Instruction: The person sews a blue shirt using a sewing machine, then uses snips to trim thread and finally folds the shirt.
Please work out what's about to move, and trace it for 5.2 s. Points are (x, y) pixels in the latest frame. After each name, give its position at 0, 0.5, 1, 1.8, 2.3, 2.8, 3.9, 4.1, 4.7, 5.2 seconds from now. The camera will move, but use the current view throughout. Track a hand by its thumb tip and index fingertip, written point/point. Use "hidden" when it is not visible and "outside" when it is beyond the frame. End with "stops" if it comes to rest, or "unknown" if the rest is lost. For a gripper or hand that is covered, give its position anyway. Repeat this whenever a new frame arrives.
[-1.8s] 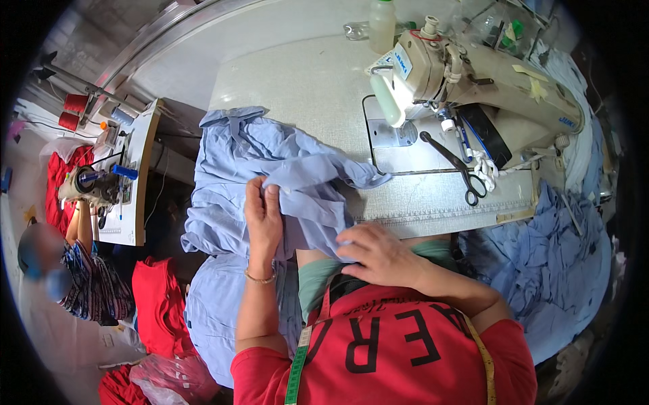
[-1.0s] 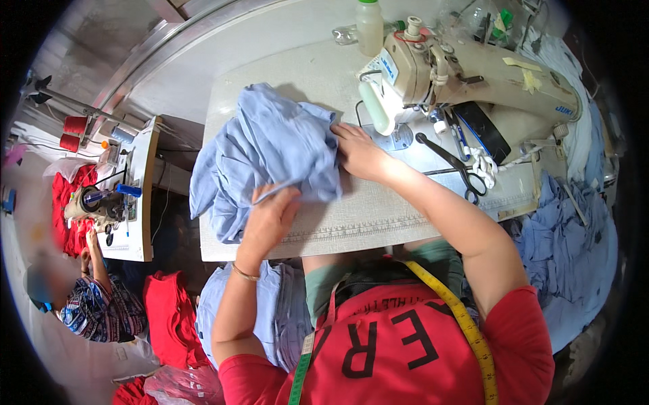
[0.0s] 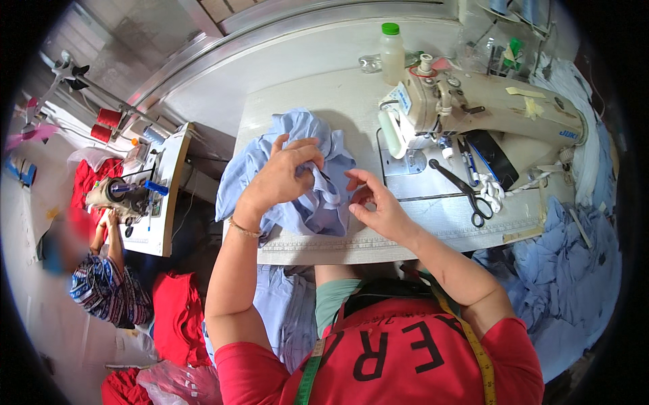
light blue shirt: (287, 174) (280, 182) (287, 180) (292, 182) (291, 192) (255, 177) (319, 187) (320, 190) (313, 188) (318, 190)
left hand: (298, 178)/(314, 169) (288, 210)/(286, 187) (335, 225)/(335, 200) (318, 217)/(328, 211) (293, 177)/(290, 170) (228, 44)/(224, 36) (390, 213)/(387, 206) (405, 224)/(401, 221) (383, 169)/(389, 160) (395, 167)/(399, 158)
right hand: (351, 210)/(346, 174) (350, 215)/(349, 207) (368, 217)/(368, 214) (379, 216)/(380, 213) (357, 252)/(346, 241) (273, 212)/(247, 196) (406, 228)/(406, 215) (414, 208)/(411, 199) (400, 219)/(400, 205) (403, 207)/(406, 194)

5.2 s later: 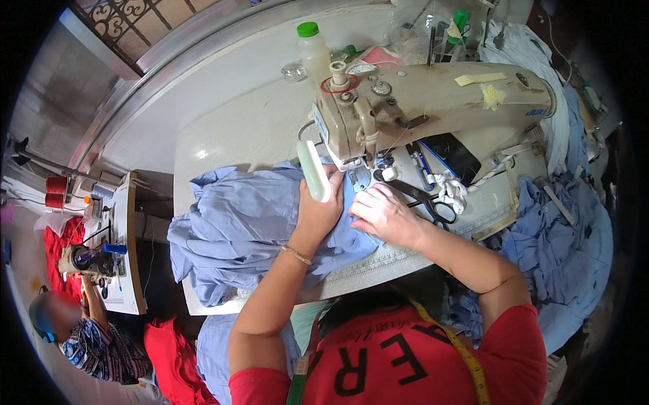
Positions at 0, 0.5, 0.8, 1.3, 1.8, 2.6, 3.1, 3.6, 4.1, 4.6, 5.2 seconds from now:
left hand: (340, 184)/(342, 174) (336, 173)/(338, 163) (346, 164)/(346, 153) (349, 161)/(350, 147) (350, 163)/(349, 148) (359, 214)/(355, 189) unknown
right hand: (356, 226)/(356, 213) (361, 231)/(360, 209) (362, 226)/(361, 203) (362, 225)/(361, 205) (363, 226)/(361, 205) (363, 221)/(360, 200) (367, 225)/(363, 199) (473, 182)/(469, 166) (386, 246)/(382, 225) (387, 236)/(387, 227) (387, 236)/(382, 222)

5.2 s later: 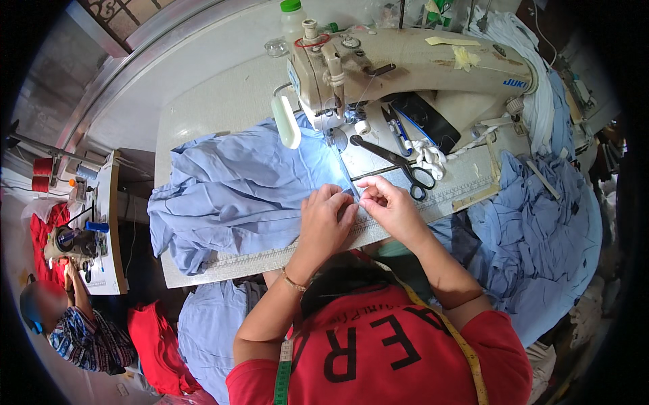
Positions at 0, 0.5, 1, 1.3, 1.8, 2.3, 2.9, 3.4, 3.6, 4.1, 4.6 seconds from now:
left hand: (354, 210)/(348, 201) (351, 207)/(349, 202) (348, 210)/(347, 201) (341, 204)/(341, 196) (350, 213)/(354, 203) (348, 214)/(351, 204) (346, 212)/(354, 202) (343, 219)/(357, 201) (344, 218)/(357, 200) (346, 219)/(356, 203) (345, 225)/(357, 205)
right hand: (365, 201)/(360, 187) (364, 202)/(359, 191) (366, 210)/(360, 201) (368, 211)/(362, 203) (368, 211)/(363, 202) (370, 210)/(364, 204) (368, 211)/(364, 203) (371, 204)/(367, 183) (371, 206)/(365, 188) (374, 222)/(367, 214) (378, 223)/(368, 214)

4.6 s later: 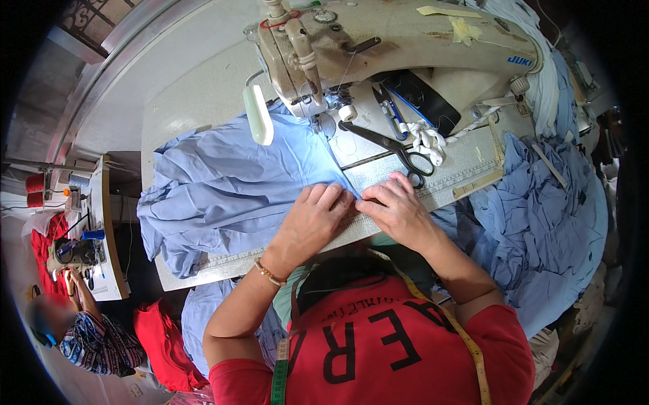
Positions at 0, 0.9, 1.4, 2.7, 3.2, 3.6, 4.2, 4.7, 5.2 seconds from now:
light blue shirt: (241, 187) (239, 185) (237, 185) (230, 185) (229, 183) (227, 182) (225, 181) (223, 175) (223, 174)
left hand: (338, 217)/(349, 196) (340, 221)/(352, 201) (340, 223)/(351, 201) (338, 210)/(334, 179) (339, 208)/(333, 175) (340, 206)/(334, 172) (342, 202)/(334, 170) (337, 187)/(329, 155) (334, 192)/(325, 159)
right hand: (373, 213)/(361, 205) (374, 214)/(362, 206) (371, 201)/(359, 194) (362, 209)/(351, 200) (359, 209)/(351, 199) (358, 209)/(349, 198) (357, 206)/(347, 195) (354, 191)/(341, 179) (354, 188)/(339, 176)

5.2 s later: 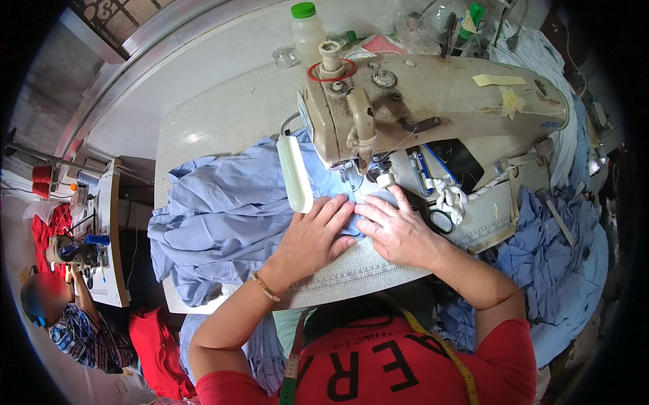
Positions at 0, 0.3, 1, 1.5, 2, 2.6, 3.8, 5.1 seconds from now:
left hand: (354, 242)/(349, 207) (354, 241)/(348, 206) (347, 220)/(343, 188) (339, 227)/(348, 211) (340, 220)/(350, 209) (340, 220)/(348, 210) (340, 230)/(361, 217) (336, 228)/(355, 212)
right hand: (374, 237)/(360, 224) (374, 238)/(360, 223) (370, 221)/(354, 205) (371, 218)/(359, 205) (364, 218)/(359, 207) (372, 220)/(363, 215) (373, 218)/(364, 215) (379, 215)/(367, 214)

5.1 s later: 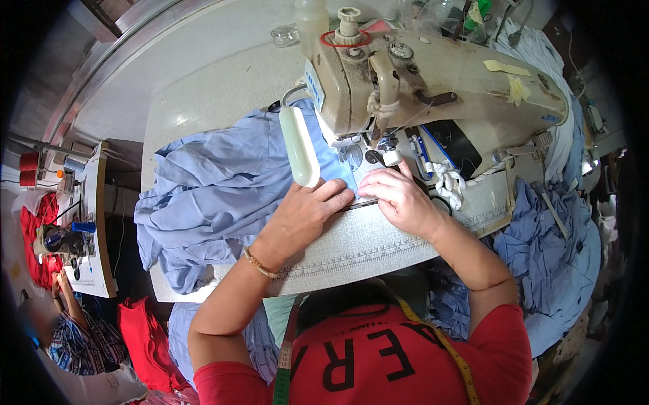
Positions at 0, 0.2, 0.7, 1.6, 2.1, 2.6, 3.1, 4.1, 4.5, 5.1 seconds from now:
left hand: (332, 210)/(352, 193) (332, 209)/(353, 194) (331, 210)/(350, 194) (328, 207)/(349, 188) (338, 205)/(350, 183) (341, 208)/(351, 182) (341, 203)/(350, 179) stops
right hand: (377, 198)/(365, 196) (376, 199)/(363, 196) (374, 205)/(362, 197) (372, 204)/(363, 199) (374, 204)/(362, 199) (374, 205)/(362, 198) (373, 203)/(362, 198) (373, 192)/(357, 185) stops

